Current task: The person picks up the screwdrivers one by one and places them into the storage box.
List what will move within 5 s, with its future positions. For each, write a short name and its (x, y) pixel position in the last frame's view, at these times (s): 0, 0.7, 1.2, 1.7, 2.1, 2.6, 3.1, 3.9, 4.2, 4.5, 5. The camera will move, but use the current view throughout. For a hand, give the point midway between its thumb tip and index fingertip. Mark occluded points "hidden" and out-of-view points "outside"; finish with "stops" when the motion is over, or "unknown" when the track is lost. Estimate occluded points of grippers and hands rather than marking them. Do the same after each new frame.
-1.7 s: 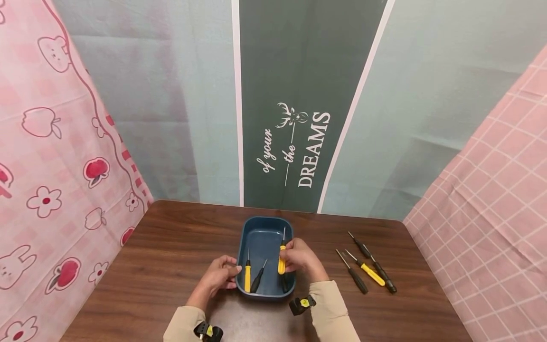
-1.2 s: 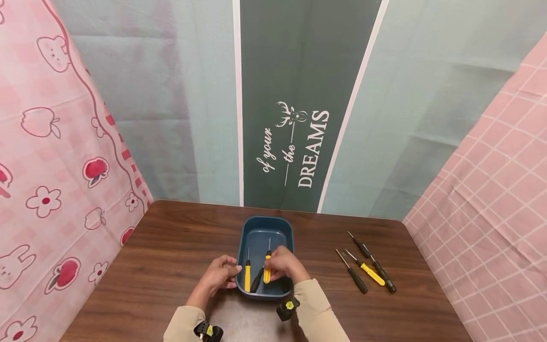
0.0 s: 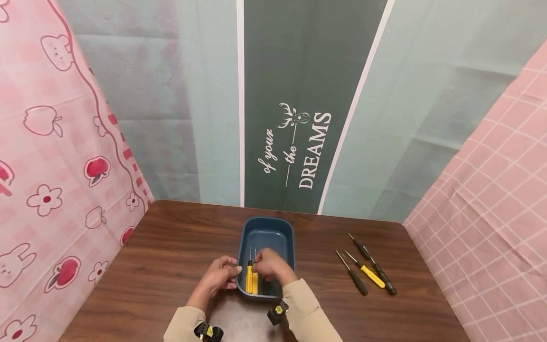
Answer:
right hand: (259, 272) (265, 268) (280, 267) (292, 265) (304, 266) (321, 269) (336, 271) (355, 276) (362, 281) (370, 282) (365, 282)

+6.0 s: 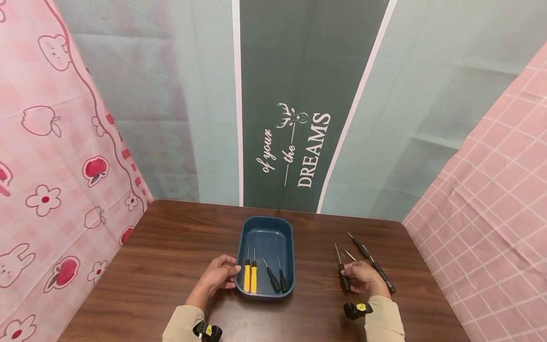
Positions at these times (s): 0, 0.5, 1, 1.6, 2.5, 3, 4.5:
long dark-handled screwdriver: (342, 271) (335, 267) (325, 265) (309, 262) (290, 260) (277, 264) (260, 276)
right hand: (349, 278) (342, 274) (332, 270) (316, 266) (294, 264) (284, 265) (266, 271)

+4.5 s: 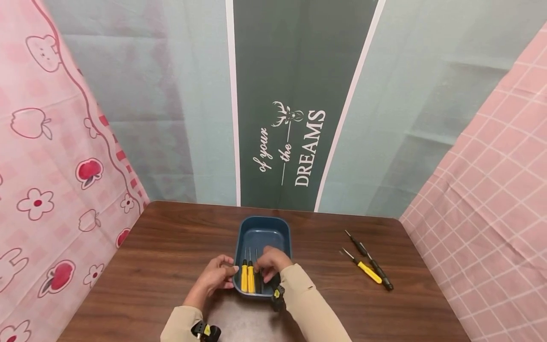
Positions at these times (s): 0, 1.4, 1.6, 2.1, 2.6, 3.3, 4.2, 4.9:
yellow-handled screwdriver: (364, 268) (364, 268) (364, 268) (364, 268) (364, 268) (364, 268) (364, 268) (354, 259)
right hand: (264, 271) (272, 268) (276, 267) (289, 266) (304, 265) (325, 268) (345, 268) (364, 270)

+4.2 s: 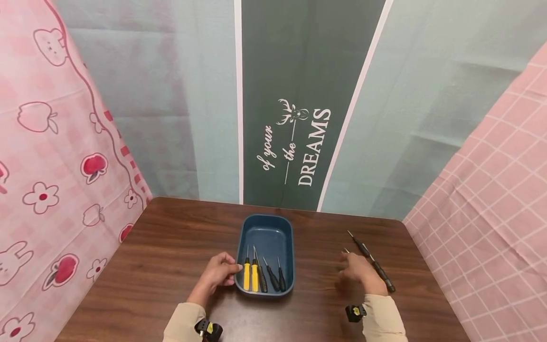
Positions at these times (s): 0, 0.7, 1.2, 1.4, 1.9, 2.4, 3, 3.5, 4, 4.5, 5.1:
yellow-handled screwdriver: (347, 251) (355, 260) (362, 265) (366, 266) (366, 265) (366, 264) (358, 264) (352, 264) (347, 261) (339, 259) (328, 265)
right hand: (347, 270) (366, 272) (373, 271) (377, 272) unknown

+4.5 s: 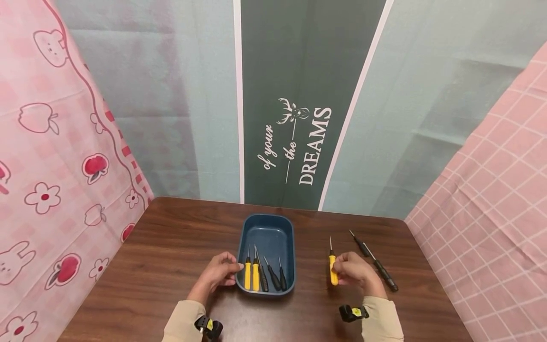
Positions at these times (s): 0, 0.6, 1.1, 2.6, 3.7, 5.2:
yellow-handled screwdriver: (332, 263) (315, 260) (304, 256) (270, 263) (266, 269) (266, 269)
right hand: (340, 272) (323, 270) (312, 265) (277, 271) (274, 271) (293, 261)

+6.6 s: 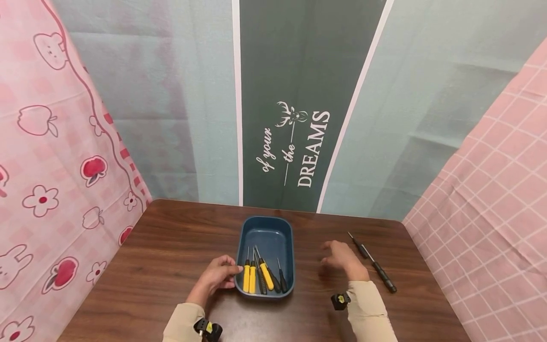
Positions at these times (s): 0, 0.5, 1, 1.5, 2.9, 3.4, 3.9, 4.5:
small black screwdriver: (358, 245) (358, 245) (358, 245) (356, 242) (359, 244) (357, 242) (354, 244) (347, 249)
right hand: (329, 258) (338, 254) (349, 251) (360, 251) (371, 253) (364, 249) (360, 251) (352, 256)

